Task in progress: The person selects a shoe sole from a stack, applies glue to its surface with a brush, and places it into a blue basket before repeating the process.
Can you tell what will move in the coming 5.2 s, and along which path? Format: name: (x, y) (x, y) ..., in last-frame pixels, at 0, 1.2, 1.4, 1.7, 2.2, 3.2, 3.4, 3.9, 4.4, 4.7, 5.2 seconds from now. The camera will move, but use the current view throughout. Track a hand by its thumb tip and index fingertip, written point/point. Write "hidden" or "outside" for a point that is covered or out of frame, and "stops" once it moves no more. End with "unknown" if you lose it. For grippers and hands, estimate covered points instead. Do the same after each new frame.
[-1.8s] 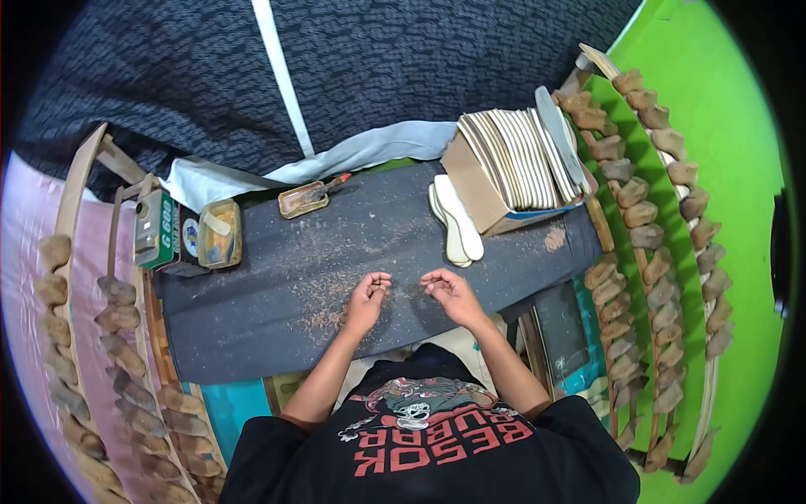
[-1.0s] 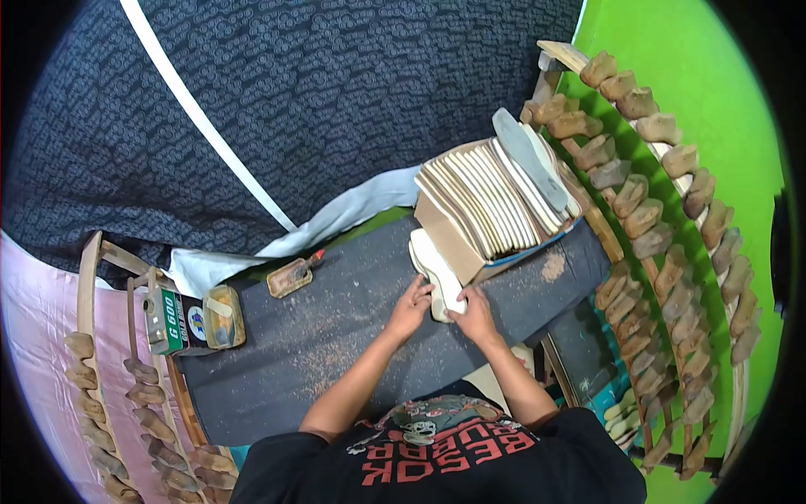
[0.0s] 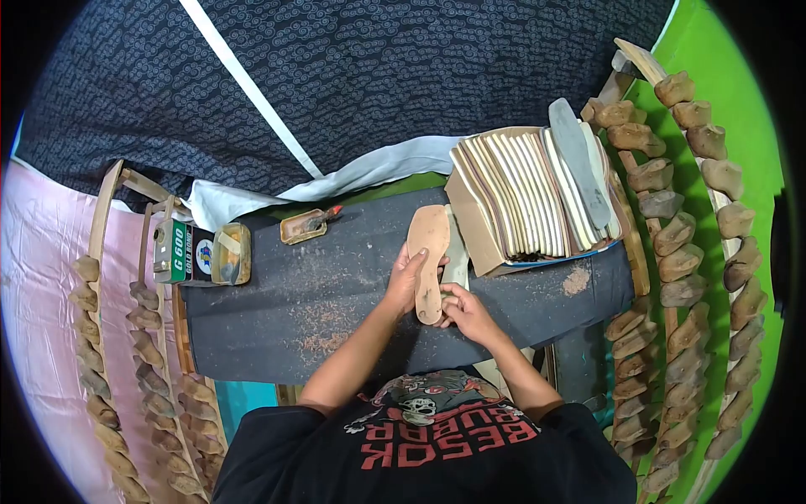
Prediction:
tan and cream shoe sole: (428, 261) (322, 303) (312, 310) (298, 316) (297, 313) (288, 299) (286, 294) (286, 290) (281, 295) (284, 299) (290, 298)
red-handled glue brush: (324, 218) (324, 218) (324, 217) (316, 216) (318, 217) (312, 200) (308, 205) (281, 228) (275, 263) (273, 250) (271, 246)
left hand: (425, 249)/(425, 235) (309, 293)/(340, 283) (302, 298)/(334, 291) (291, 302)/(320, 295) (292, 298)/(319, 291) (282, 285)/(308, 277) (279, 280)/(307, 273) (279, 274)/(308, 271) (278, 279)/(304, 274) (281, 282)/(308, 279) (288, 284)/(314, 279)
right hand: (444, 305)/(437, 291) (332, 228)/(345, 226) (319, 213)/(329, 218) (313, 210)/(314, 208) (314, 215)/(316, 214) (316, 190)/(316, 192) (314, 191)/(311, 194) (279, 223)/(284, 217) (276, 262)/(274, 254) (275, 251)/(269, 243) (271, 245)/(269, 238)

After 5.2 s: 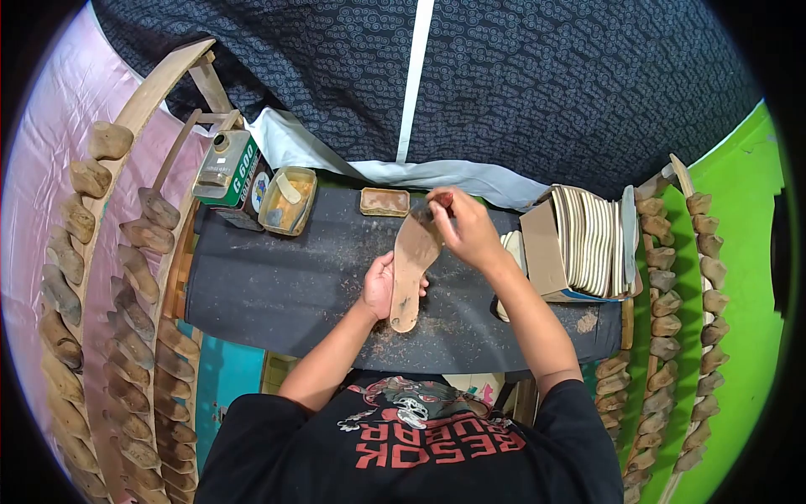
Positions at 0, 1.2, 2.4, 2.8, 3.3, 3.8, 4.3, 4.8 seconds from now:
tan and cream shoe sole: (411, 266) (379, 269) (364, 261) (381, 238) (388, 238) (393, 235) (403, 243) (402, 245)
red-handled glue brush: (432, 208) (384, 233) (423, 185) (437, 192) (432, 229) (416, 248) (438, 225) (441, 224)
left hand: (388, 252)/(419, 256) (358, 253)/(387, 253) (343, 252)/(372, 249) (359, 228)/(389, 228) (367, 226)/(394, 225) (372, 219)/(400, 215) (383, 229)/(411, 231) (383, 229)/(412, 231)
right hand: (436, 206)/(435, 199) (389, 228)/(391, 226) (435, 175)/(427, 181) (448, 183)/(440, 187) (445, 223)/(440, 223) (425, 243)/(424, 240) (445, 221)/(444, 219) (449, 219)/(449, 217)

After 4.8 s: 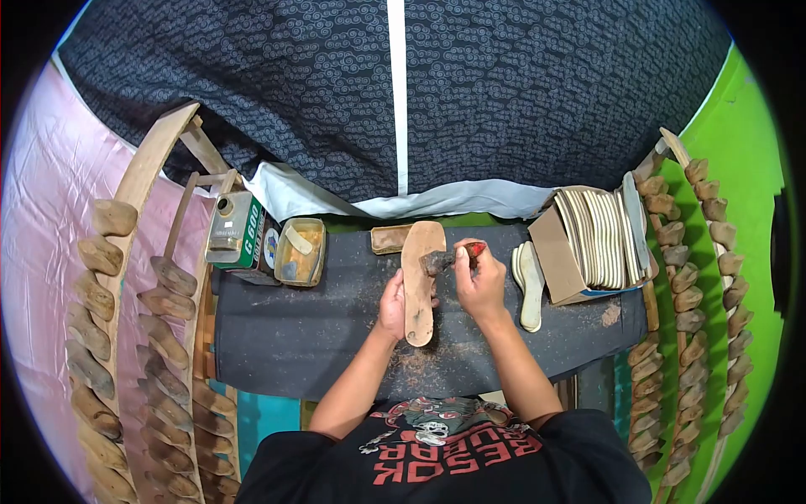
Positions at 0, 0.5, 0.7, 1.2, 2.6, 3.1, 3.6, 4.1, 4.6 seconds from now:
tan and cream shoe sole: (419, 281) (427, 273) (434, 282) (422, 277) (373, 302) (384, 280) (412, 253) (411, 249) (408, 243)
red-handled glue brush: (453, 257) (444, 283) (458, 258) (442, 293) (411, 228) (439, 217) (444, 242) (444, 263) (434, 298)
left hand: (399, 269)/(427, 265) (405, 262)/(433, 254) (412, 269)/(440, 264) (399, 268)/(428, 259) (351, 301)/(373, 289) (362, 277)/(387, 268) (389, 249)/(414, 244) (389, 243)/(415, 235) (384, 238)/(412, 235)
right hand: (461, 251)/(460, 249) (454, 275)/(451, 272) (469, 250)/(465, 247) (453, 286)/(450, 282) (411, 227)/(413, 225) (447, 209)/(443, 216) (448, 240)/(452, 236) (445, 258)/(455, 260) (424, 308)/(439, 298)

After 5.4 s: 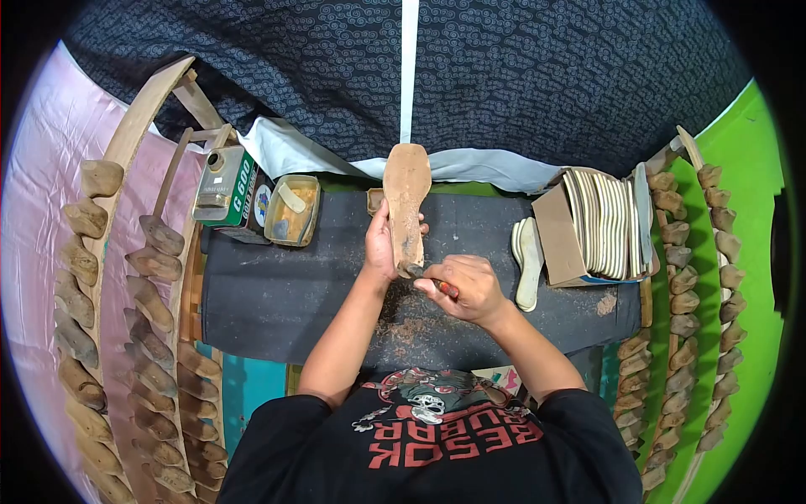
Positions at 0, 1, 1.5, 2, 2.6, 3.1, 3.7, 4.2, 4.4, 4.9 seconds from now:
tan and cream shoe sole: (405, 208) (407, 210) (413, 212) (429, 228) (408, 210) (400, 213) (360, 240) (380, 239) (399, 237) (415, 241)
red-handled glue brush: (429, 278) (428, 249) (434, 237) (449, 196) (442, 267) (438, 240) (406, 199) (437, 167) (439, 175) (454, 181)
left hand: (379, 200)/(410, 196) (385, 204)/(417, 198) (390, 206)/(420, 197) (406, 218)/(435, 213) (383, 202)/(411, 199) (374, 210)/(403, 203) (335, 240)/(359, 230) (354, 233)/(385, 227) (376, 230)/(404, 227) (393, 233)/(421, 232)
right hand: (418, 284)/(431, 276) (427, 235)/(436, 240) (434, 223)/(442, 232) (452, 178)/(457, 192) (447, 245)/(453, 259) (443, 219)/(451, 233) (405, 197)/(410, 191) (445, 163)/(442, 165) (448, 171)/(449, 172) (459, 176)/(462, 174)

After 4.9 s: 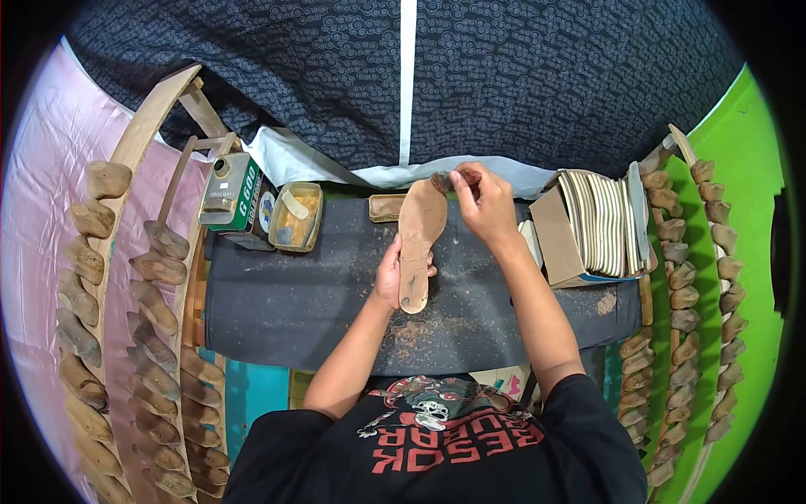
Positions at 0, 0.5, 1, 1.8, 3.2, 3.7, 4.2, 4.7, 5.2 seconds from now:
tan and cream shoe sole: (417, 242) (417, 242) (413, 236) (425, 240) (428, 242) (423, 234) (411, 222) (395, 215) (386, 214)
red-handled glue brush: (453, 181) (437, 188) (422, 238) (457, 196) (468, 184) (447, 225) (426, 275) (427, 277) (430, 260)
left hand: (395, 235)/(422, 233) (395, 238)/(421, 236) (389, 231)/(416, 225) (403, 233)/(431, 231) (406, 236)/(433, 233) (398, 229)/(427, 223) (386, 219)/(415, 214) (372, 213)/(397, 204) (363, 213)/(387, 202)
right hand: (457, 177)/(461, 175) (437, 188)/(440, 183) (430, 241)/(432, 235) (459, 193)/(464, 194) (470, 180)/(475, 181) (448, 224)/(455, 221) (423, 282)/(426, 275) (427, 282)/(431, 276) (438, 264)/(442, 259)

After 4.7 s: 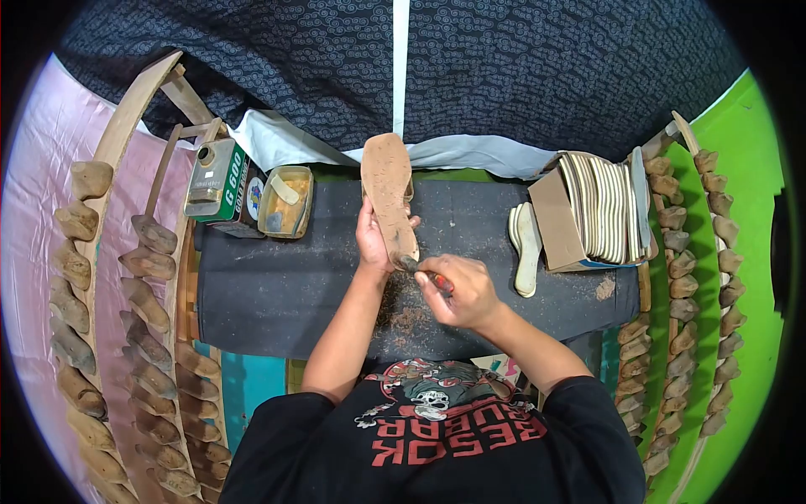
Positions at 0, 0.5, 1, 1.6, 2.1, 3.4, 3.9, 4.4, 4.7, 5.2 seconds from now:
tan and cream shoe sole: (389, 199) (379, 198) (393, 196) (392, 198) (394, 198) (355, 237) (361, 239) (433, 281) (438, 282) (438, 319)
red-handled glue brush: (424, 271) (430, 253) (439, 248) (441, 247) (440, 250) (413, 183) stops
left hand: (365, 198)/(391, 187) (355, 198)/(380, 185) (363, 193)/(396, 185) (367, 193)/(398, 185) (367, 194)/(398, 186) (332, 236)/(356, 224) (340, 237)/(362, 225) (411, 272)/(437, 283) (413, 269)/(441, 286) (418, 323)/(438, 317)
right hand: (424, 273)/(428, 267) (435, 254)/(440, 249) (439, 248)/(446, 243) (442, 250)/(447, 244) (442, 247)/(444, 244) (434, 171)/(427, 178) (441, 179)/(433, 187) (481, 228)/(448, 236) (485, 235)/(461, 246) (469, 263)/(453, 275)

